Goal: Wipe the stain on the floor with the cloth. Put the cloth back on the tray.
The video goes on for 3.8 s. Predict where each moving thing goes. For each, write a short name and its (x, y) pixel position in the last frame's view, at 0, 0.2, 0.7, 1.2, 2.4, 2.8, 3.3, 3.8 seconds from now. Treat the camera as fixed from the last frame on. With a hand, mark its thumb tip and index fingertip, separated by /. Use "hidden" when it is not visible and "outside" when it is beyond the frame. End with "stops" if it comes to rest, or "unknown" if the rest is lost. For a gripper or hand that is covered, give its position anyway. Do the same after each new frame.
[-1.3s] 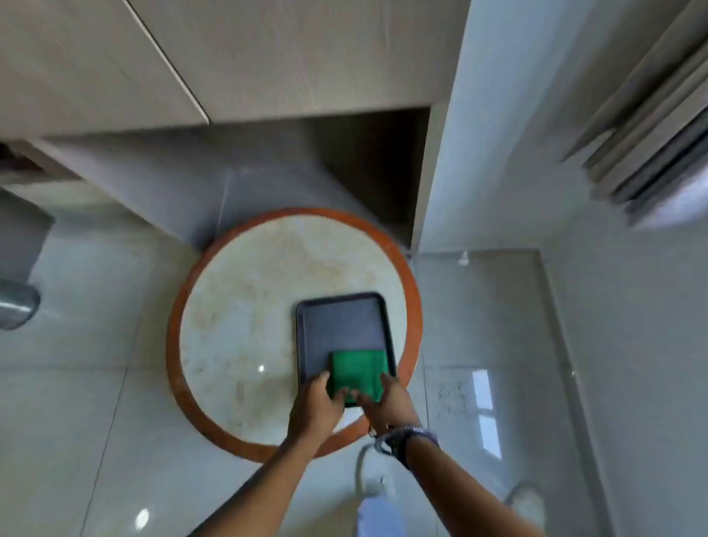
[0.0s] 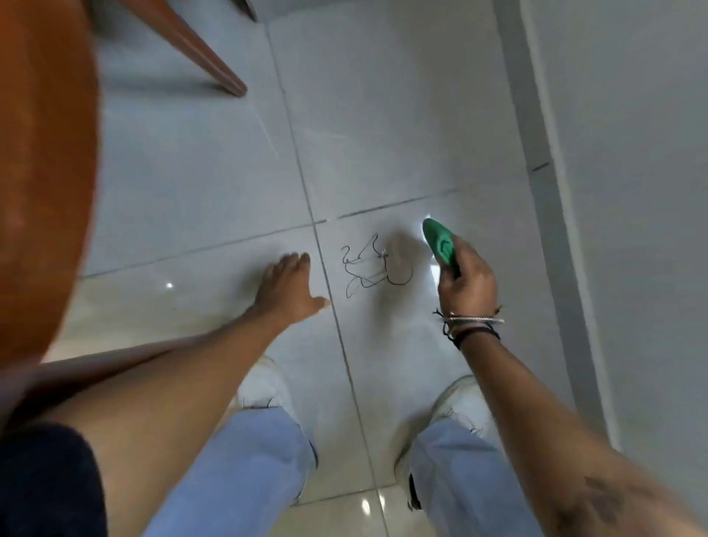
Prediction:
folded green cloth: (439, 242) (381, 282) (407, 276) (373, 252) (369, 296) (357, 269) (428, 310) outside
left hand: (329, 302)/(301, 255) (321, 313)/(302, 253) (307, 320)/(303, 254) (304, 316)/(303, 253) (307, 319)/(302, 254) (307, 319)/(301, 252) (342, 319)/(344, 304) outside
right hand: (435, 275)/(438, 250) (371, 331)/(377, 298) (366, 309)/(393, 284) (346, 307)/(357, 279) (379, 320)/(372, 297) (374, 308)/(362, 290) (426, 309)/(423, 308) unknown

